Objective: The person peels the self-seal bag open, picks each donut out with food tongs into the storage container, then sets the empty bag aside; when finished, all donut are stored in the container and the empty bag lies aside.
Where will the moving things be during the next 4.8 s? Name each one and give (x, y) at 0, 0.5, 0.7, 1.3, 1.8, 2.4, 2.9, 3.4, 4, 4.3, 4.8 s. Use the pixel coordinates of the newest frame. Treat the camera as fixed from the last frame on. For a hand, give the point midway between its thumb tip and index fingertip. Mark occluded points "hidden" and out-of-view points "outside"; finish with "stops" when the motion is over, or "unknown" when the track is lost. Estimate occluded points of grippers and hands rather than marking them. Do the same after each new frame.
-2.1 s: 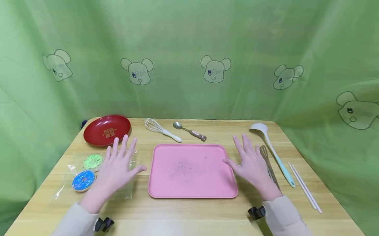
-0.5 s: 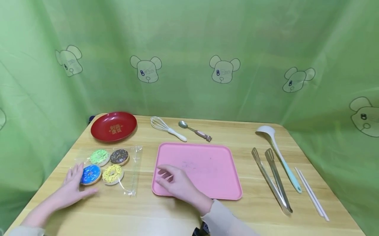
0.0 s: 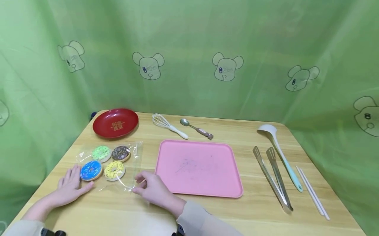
right hand: (144, 184) (140, 189) (138, 188) (139, 188) (146, 185) (152, 183) (144, 175) (151, 172) (148, 171) (145, 168) (153, 167)

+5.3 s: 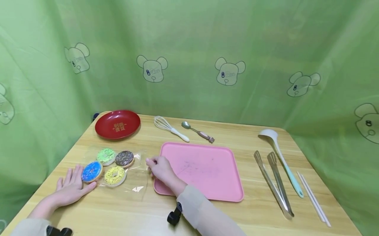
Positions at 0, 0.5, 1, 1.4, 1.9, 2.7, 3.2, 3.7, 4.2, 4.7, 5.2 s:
left hand: (99, 173) (99, 173) (99, 173) (99, 173) (101, 170) (119, 160) (114, 157) (115, 162) (113, 160) (110, 153) (108, 151)
right hand: (156, 162) (151, 162) (160, 162) (162, 163) (166, 159) (194, 163) (229, 170) (281, 187) (298, 191) (289, 180) (281, 179)

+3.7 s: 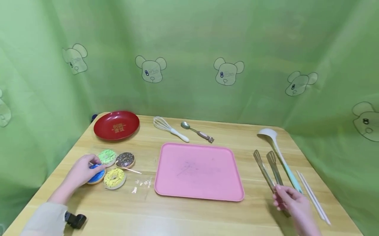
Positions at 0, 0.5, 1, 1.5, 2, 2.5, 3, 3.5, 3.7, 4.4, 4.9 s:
metal food tongs: (274, 180) (274, 180) (274, 180) (274, 181) (271, 174) (255, 165) (236, 159) (208, 157) (199, 158) (173, 174) (163, 172)
left hand: (115, 164) (113, 161) (109, 155) stops
right hand: (281, 186) (298, 191) (288, 179) (281, 178) (280, 175) (264, 166) (246, 163) (220, 161) (211, 162) (186, 176) (176, 174)

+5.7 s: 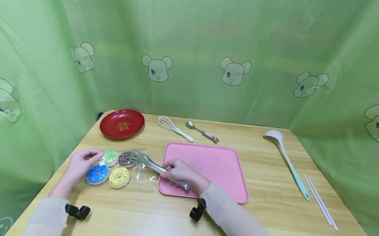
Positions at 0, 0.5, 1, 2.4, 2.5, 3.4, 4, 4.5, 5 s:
metal food tongs: (157, 168) (154, 169) (157, 169) (200, 177) (207, 176) (252, 183) (253, 183) (259, 179) (239, 168)
chocolate sprinkled donut: (127, 159) (126, 159) (128, 159) (168, 159) (175, 157) (224, 155) (227, 158) stops
right hand: (171, 172) (166, 171) (170, 171) (212, 179) (218, 179) (263, 185) (264, 185) (270, 182) (252, 173)

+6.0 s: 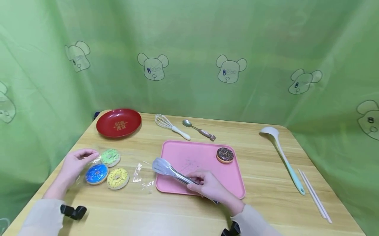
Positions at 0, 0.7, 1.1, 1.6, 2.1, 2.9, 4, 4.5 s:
metal food tongs: (182, 178) (160, 181) (152, 179) (151, 178) (162, 176) (188, 178) (239, 187) (245, 191)
yellow sprinkled donut: (118, 178) (118, 178) (118, 178) (114, 177) (124, 172) (151, 168) (206, 165) (211, 171)
right hand: (195, 181) (174, 182) (167, 179) (165, 178) (175, 178) (201, 180) (251, 188) (256, 193)

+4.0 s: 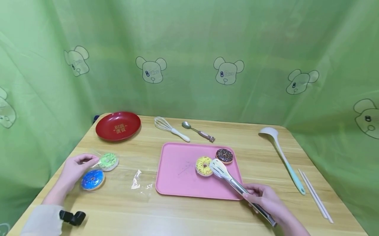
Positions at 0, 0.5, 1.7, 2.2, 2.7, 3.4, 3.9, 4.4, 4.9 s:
metal food tongs: (239, 187) (244, 192) (224, 174) (197, 172) (174, 183) (151, 176) (141, 170) (134, 169) (143, 169)
yellow sprinkled donut: (205, 166) (209, 172) stops
right hand: (250, 189) (255, 194) (234, 176) (209, 174) (186, 185) (163, 176) (154, 171) (147, 169) (155, 169)

